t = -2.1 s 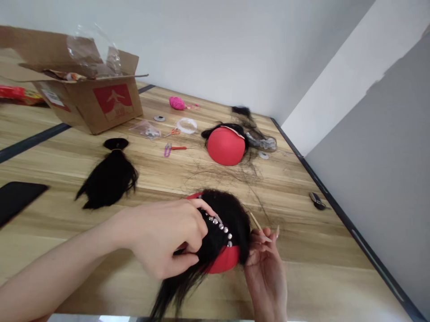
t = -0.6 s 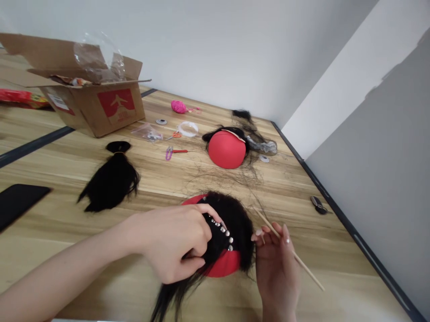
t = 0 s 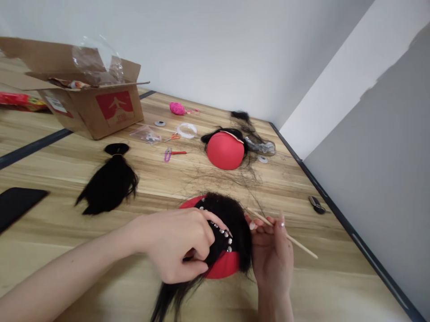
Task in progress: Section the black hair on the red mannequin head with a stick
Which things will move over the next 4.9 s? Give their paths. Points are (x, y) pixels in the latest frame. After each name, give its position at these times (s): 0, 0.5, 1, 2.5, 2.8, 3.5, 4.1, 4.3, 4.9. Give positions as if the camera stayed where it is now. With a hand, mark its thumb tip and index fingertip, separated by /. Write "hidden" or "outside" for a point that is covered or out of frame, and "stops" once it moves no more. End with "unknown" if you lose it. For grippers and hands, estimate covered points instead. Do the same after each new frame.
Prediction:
thin wooden stick: (284, 233) (286, 229) (287, 228) (258, 189) (261, 187) (265, 187) (265, 187) (264, 187) (285, 188)
left hand: (202, 264)/(183, 265) (199, 260)/(182, 260) (206, 260)/(183, 261) (169, 140)/(171, 151) (171, 135)/(169, 149) (232, 206)/(224, 237) (255, 228)/(235, 258) (255, 232)/(232, 264) (248, 226)/(233, 254)
right hand: (278, 220)/(269, 216) (286, 217)/(272, 212) (288, 218)/(279, 217) (252, 182)/(253, 193) (254, 179)/(253, 191) (259, 180)/(257, 190) (257, 179)/(257, 189) (257, 179)/(256, 189) (274, 182)/(265, 195)

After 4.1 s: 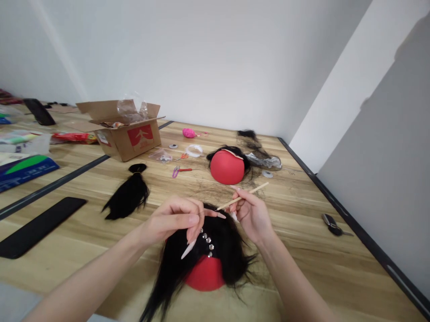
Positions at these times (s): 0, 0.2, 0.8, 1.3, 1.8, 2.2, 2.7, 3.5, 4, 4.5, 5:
thin wooden stick: (243, 196) (243, 197) (251, 195) (236, 203) (265, 186) (246, 239) (253, 220) (246, 225) (236, 236) (252, 229) (275, 213)
left hand: (203, 221)/(191, 247) (202, 223)/(188, 251) (204, 222)/(195, 247) (210, 223)/(198, 248) (210, 205)/(197, 226) (223, 198)/(209, 216) (193, 175)/(184, 194) (201, 184)/(187, 202) (187, 177)/(175, 196) (198, 207)/(180, 222) (223, 231)/(204, 242)
right hand: (236, 189)/(235, 198) (236, 189)/(235, 198) (239, 189)/(237, 202) (229, 192)/(229, 210) (252, 179)/(251, 193) (205, 242)/(204, 227) (218, 212)/(220, 218) (215, 216)/(212, 217) (207, 228)/(213, 233) (220, 219)/(227, 225) (241, 195)/(247, 197)

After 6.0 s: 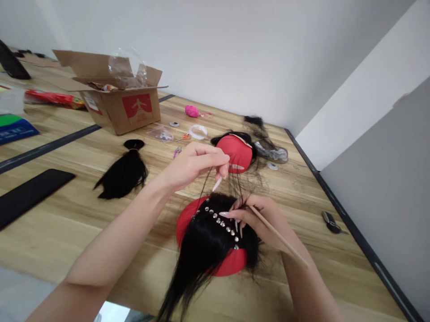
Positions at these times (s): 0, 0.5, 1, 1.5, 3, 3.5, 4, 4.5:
thin wooden stick: (275, 233) (304, 216) (323, 197) (316, 190) (262, 206) (289, 199) (265, 211) (285, 206)
left hand: (233, 161)/(224, 180) (221, 151)/(215, 171) (219, 150)/(213, 168) (215, 145)/(208, 163) (217, 146)/(209, 166) (231, 186)/(222, 198) (243, 201)/(235, 213) (241, 192)/(226, 207)
right hand: (226, 211)/(233, 219) (248, 196)/(252, 202) (289, 175)/(287, 176) (288, 170)/(289, 172) (243, 202)/(246, 209) (268, 192)/(265, 179) (258, 207)/(237, 190) (278, 196)/(260, 190)

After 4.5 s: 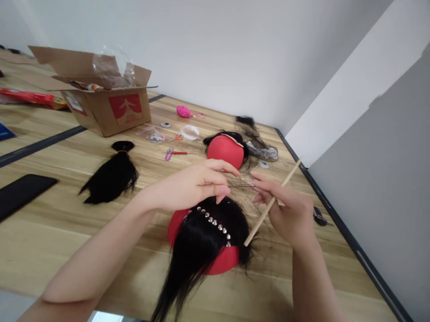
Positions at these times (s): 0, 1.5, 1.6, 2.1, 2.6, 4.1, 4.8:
thin wooden stick: (273, 202) (257, 210) (257, 210) (272, 241) (267, 242) (249, 226) (248, 208)
left hand: (231, 190)/(216, 206) (241, 188)/(232, 205) (239, 192)/(236, 205) (248, 176)/(235, 199) (249, 176)/(258, 186) (204, 153)/(187, 177) unknown
right hand: (267, 193)/(249, 188) (246, 200)/(235, 198) (246, 200)/(236, 198) (242, 197)/(240, 204) (242, 201)/(245, 208) (250, 220)/(225, 223) (247, 203)/(231, 209)

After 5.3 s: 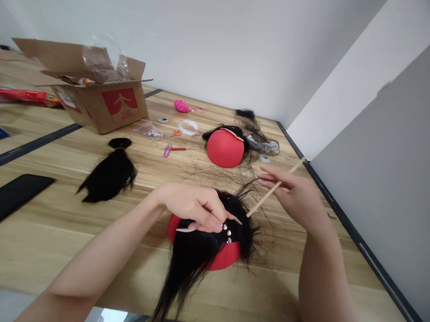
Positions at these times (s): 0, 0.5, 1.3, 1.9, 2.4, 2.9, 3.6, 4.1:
thin wooden stick: (276, 187) (308, 209) (293, 237) (295, 246) (293, 249) (294, 248) (299, 234) (283, 214)
left hand: (232, 236)/(197, 228) (220, 243)/(196, 238) (214, 248)/(190, 244) (213, 249)/(192, 249) (210, 247)/(192, 250) (211, 247)/(192, 252) (219, 241)/(192, 246) (225, 199)/(213, 220)
right hand: (265, 183)/(258, 170) (275, 189)/(255, 193) (246, 222)/(245, 233) (240, 228)/(239, 233) (241, 227)/(238, 231) (240, 228)/(238, 231) (249, 225)/(237, 224) (264, 211)/(242, 221)

